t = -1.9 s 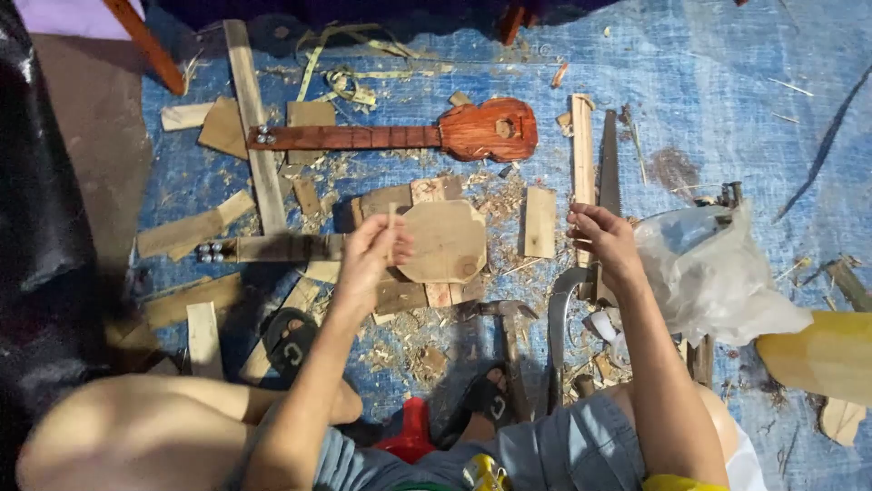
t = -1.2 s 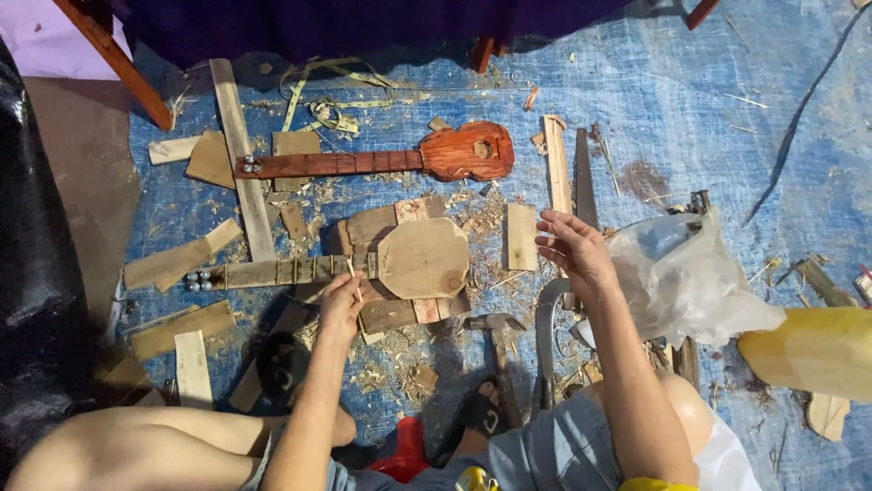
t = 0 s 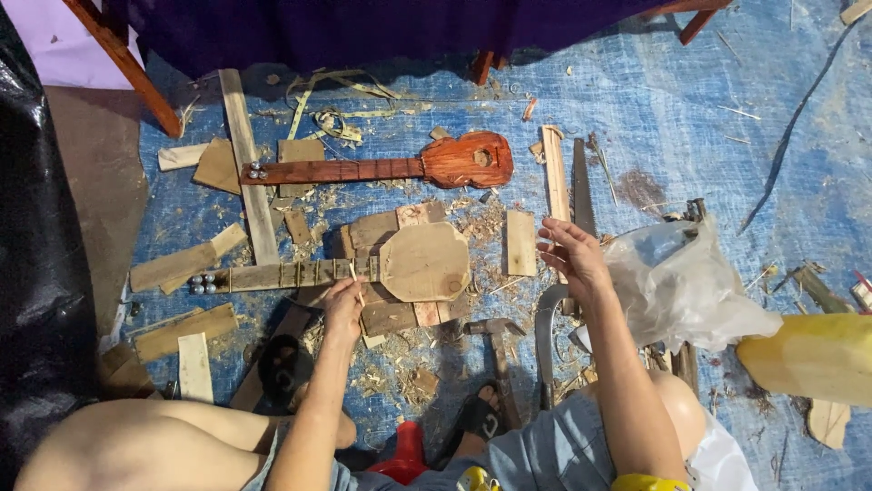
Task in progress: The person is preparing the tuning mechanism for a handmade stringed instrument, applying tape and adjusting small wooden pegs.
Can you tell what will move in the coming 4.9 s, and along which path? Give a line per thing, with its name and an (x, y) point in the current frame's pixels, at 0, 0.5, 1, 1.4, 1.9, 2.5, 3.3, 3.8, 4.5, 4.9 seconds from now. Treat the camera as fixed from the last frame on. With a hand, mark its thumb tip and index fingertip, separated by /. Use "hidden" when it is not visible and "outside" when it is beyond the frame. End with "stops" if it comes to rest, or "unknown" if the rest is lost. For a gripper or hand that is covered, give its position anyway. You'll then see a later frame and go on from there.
small thin wooden stick: (356, 281) (358, 281) (361, 284) (364, 286) (364, 286) (366, 273) (374, 265) (379, 255) hidden hidden
clear spool of fishing line: hidden hidden hidden hidden (636, 312) (631, 299) (566, 220) (492, 237) (362, 243) (387, 242)
left hand: (357, 281)/(360, 276) (360, 279)/(362, 274) (367, 280)/(366, 277) (369, 282)/(367, 278) (368, 280)/(367, 277) (369, 268)/(370, 266) (371, 257)/(381, 257) (399, 256)/(409, 254) (340, 219)/(361, 233) (381, 221)/(382, 230)
right hand: (552, 226)/(548, 220) (696, 237)/(696, 240) (674, 315)/(655, 319) (684, 322)/(655, 320) (615, 329)/(616, 340) (612, 298)/(643, 299) (571, 205)/(591, 201) (523, 252)/(507, 188) (480, 290)/(471, 293) (564, 230)/(559, 231)

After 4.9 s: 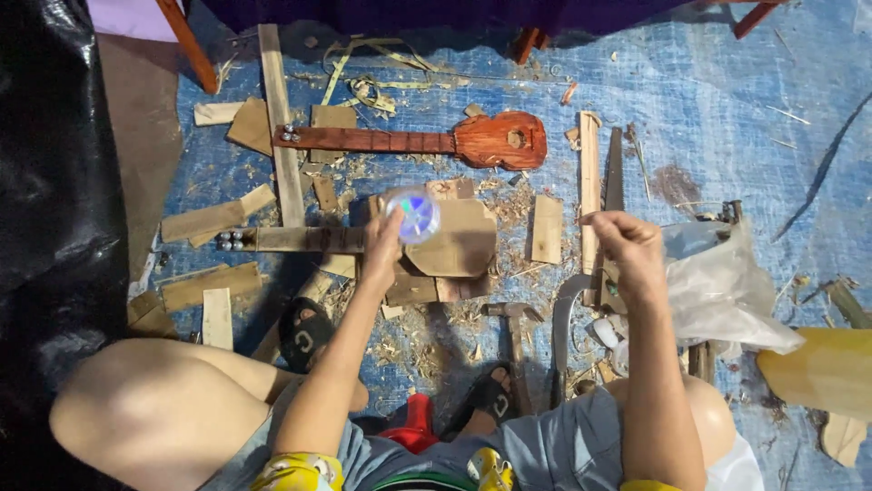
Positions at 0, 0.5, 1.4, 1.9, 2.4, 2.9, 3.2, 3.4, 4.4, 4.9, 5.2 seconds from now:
small thin wooden stick: hidden hidden hidden hidden (455, 224) (445, 227) (431, 227) (425, 225) (387, 208) (358, 206) (328, 206)
clear spool of fishing line: (411, 217) (439, 234) (460, 233) (450, 235) stops
left hand: (406, 196)/(406, 207) (431, 228)/(417, 237) (447, 218)/(431, 220) (515, 237)/(513, 249) (471, 215)/(468, 240) (468, 212)/(462, 241) (461, 225)/(450, 223) (507, 246)/(515, 258) (421, 202)/(431, 215) (386, 198)/(395, 204) (354, 195)/(362, 203)
right hand: (594, 220)/(588, 221) (647, 208)/(644, 207) (560, 222)/(556, 225) (521, 236)/(519, 237) (589, 209)/(581, 211) (667, 205)/(665, 205) (665, 203)/(659, 207) (613, 219)/(603, 219) (642, 264)/(652, 253) (716, 252)/(722, 242) (760, 244)/(758, 239)

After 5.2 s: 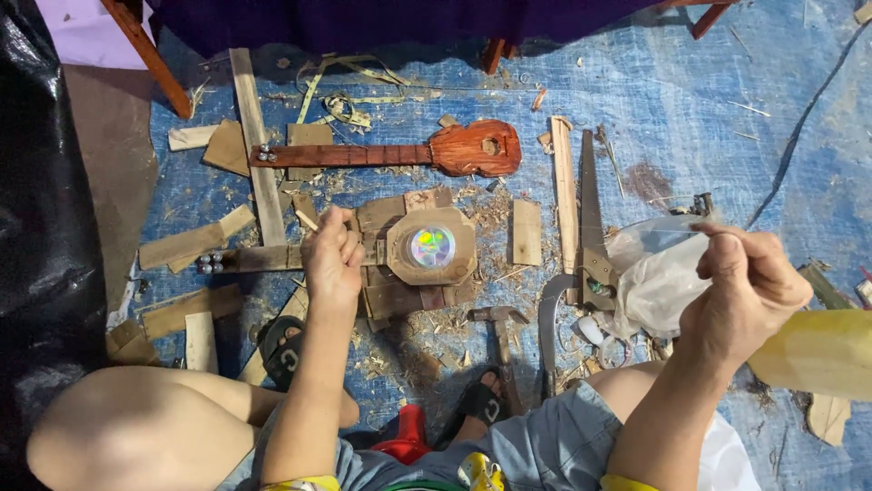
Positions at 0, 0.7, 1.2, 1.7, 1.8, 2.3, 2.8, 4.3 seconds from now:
small thin wooden stick: (308, 221) hidden hidden (354, 247) (336, 240) (240, 221) (187, 223) (271, 122)
left hand: (333, 209)/(342, 216) (383, 223)/(381, 246) (486, 263)/(498, 276) (401, 242)/(408, 250) (377, 232)/(389, 241) (278, 199)/(287, 206) (207, 203)/(216, 203) (320, 124)/(338, 127)
right hand: (721, 233)/(720, 228) (637, 215)/(632, 229) (528, 254)/(521, 255) (693, 223)/(685, 224) (710, 220)/(705, 222) (734, 217)/(729, 219) (803, 216)/(789, 221) (579, 195)/(579, 207)

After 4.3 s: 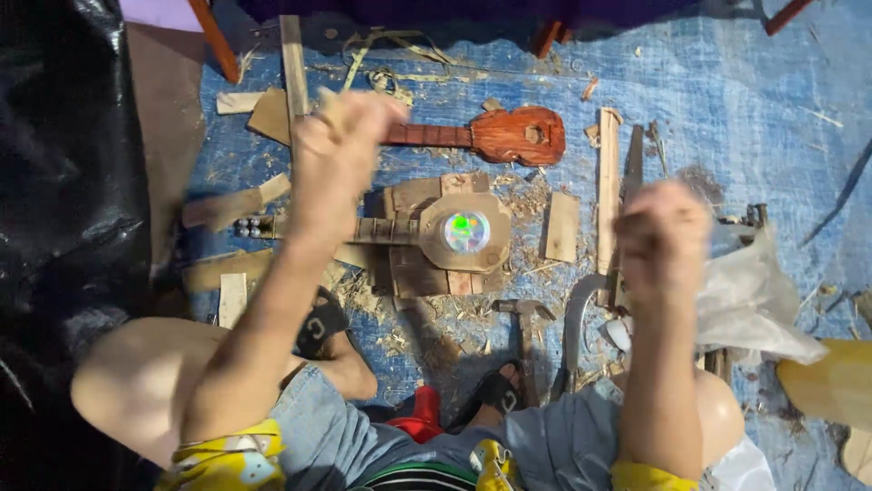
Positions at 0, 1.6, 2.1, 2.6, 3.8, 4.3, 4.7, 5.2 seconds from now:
small thin wooden stick: (331, 106) hidden (207, 139) hidden hidden hidden hidden (469, 226)
clear spool of fishing line: (466, 230) (466, 230) (466, 230) (466, 230) (470, 88) (509, 12) (550, 82) (495, 217)
right hand: (635, 205)/(634, 218) (816, 286)/(816, 287) (839, 279)/(832, 271) outside/(868, 304) (754, 261)/(748, 257) (631, 266)/(643, 259) (550, 170)/(648, 45) (526, 201)/(531, 156)

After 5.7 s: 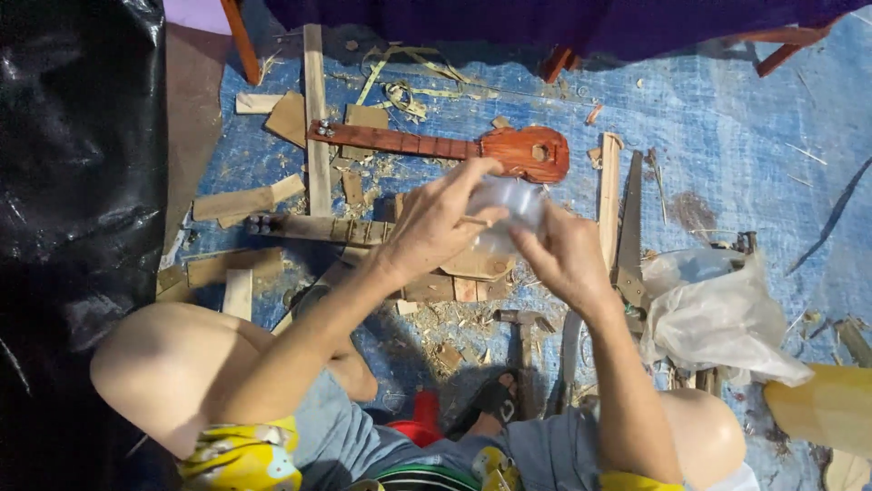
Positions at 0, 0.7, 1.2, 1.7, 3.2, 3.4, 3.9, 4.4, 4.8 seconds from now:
small thin wooden stick: (473, 220) hidden hidden hidden hidden hidden hidden hidden (406, 223)
clear spool of fishing line: (507, 213) (504, 224) (501, 233) (511, 242) (501, 238) (504, 251) (500, 258) (503, 257) (449, 213)
left hand: (498, 206)/(500, 166) (488, 211)/(493, 193) (485, 242)/(486, 203) (485, 244)/(504, 219) (488, 248)/(488, 204) (486, 247)/(502, 228) (475, 248)/(503, 226) (480, 252)/(502, 236) (440, 216)/(438, 192)
right hand: (521, 226)/(528, 234) (521, 243)/(528, 246) (511, 248)/(531, 249) (524, 252)/(531, 240) (519, 260)/(533, 249) (514, 265)/(525, 254) (506, 267)/(515, 259) (517, 266)/(520, 249) (508, 262)/(507, 239)

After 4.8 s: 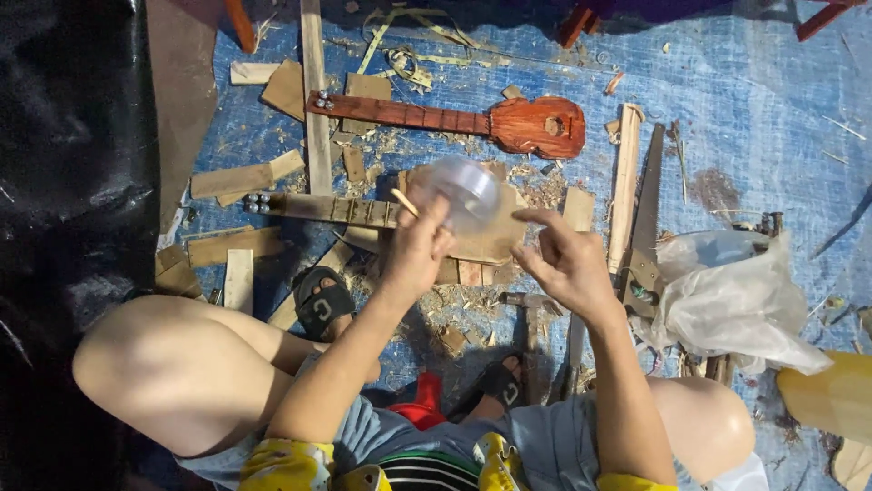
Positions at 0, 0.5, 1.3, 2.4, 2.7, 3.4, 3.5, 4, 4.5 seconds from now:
clear spool of fishing line: (454, 195) (437, 181) (442, 211) (430, 203) (481, 279) (480, 278) (483, 283) (457, 246) (440, 209)
left hand: (444, 198)/(442, 171) (429, 190)/(442, 198) (448, 210)/(471, 203) (434, 207)/(434, 187) (475, 250)/(486, 255) (476, 252)/(486, 253) (473, 265)/(484, 253) (462, 247)/(474, 229) (415, 195)/(425, 185)
right hand: (515, 249)/(515, 224) (494, 233)/(496, 187) (500, 235)/(485, 205) (476, 283)/(475, 298) (503, 231)/(498, 243) (495, 247)/(488, 256) (508, 235)/(502, 240) (472, 262)/(470, 277) (476, 266)/(469, 281)

